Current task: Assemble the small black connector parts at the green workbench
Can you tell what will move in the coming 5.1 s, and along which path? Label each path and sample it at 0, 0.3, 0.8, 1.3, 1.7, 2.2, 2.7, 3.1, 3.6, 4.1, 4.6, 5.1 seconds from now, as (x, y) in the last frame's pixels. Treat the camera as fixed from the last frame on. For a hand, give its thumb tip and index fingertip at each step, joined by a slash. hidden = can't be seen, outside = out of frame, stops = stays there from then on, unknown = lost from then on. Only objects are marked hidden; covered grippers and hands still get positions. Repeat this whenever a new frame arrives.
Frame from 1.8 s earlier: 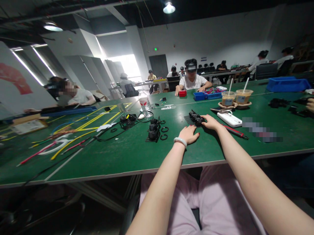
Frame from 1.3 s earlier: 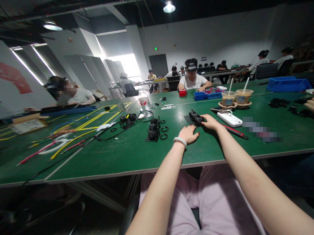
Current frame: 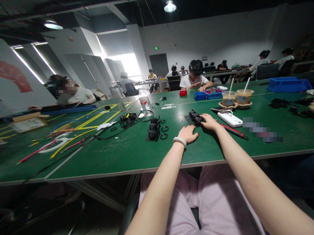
black connector body: (153, 134) (153, 134) (153, 134) (153, 135) (154, 135) (164, 138) (180, 137) (179, 132) (176, 129) stops
black ring nut: (164, 136) (164, 136) (164, 136) (164, 137) (164, 137) (174, 137) (185, 132) (183, 130) (180, 128) stops
right hand: (202, 123)/(200, 116) (202, 123)/(200, 115) (178, 136)/(171, 129) (166, 142)/(161, 136) (167, 141)/(162, 138) (177, 140)/(172, 136) (186, 135)/(182, 131) (184, 131)/(182, 130) (181, 129)/(178, 127) (181, 129)/(179, 123) (180, 135)/(178, 123) (180, 135)/(178, 123)

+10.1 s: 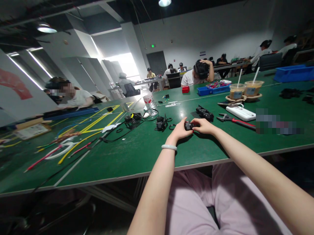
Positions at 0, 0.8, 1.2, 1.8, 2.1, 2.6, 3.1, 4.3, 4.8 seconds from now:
left hand: (193, 132)/(188, 118) (194, 132)/(189, 117) (194, 132)/(191, 121) stops
right hand: (194, 129)/(191, 125) (194, 129)/(191, 125) (194, 129)/(191, 126) (194, 129)/(191, 125) (194, 129)/(191, 125) (198, 128)/(191, 123) (196, 127)/(193, 120) (195, 130)/(190, 119) (195, 129)/(189, 118)

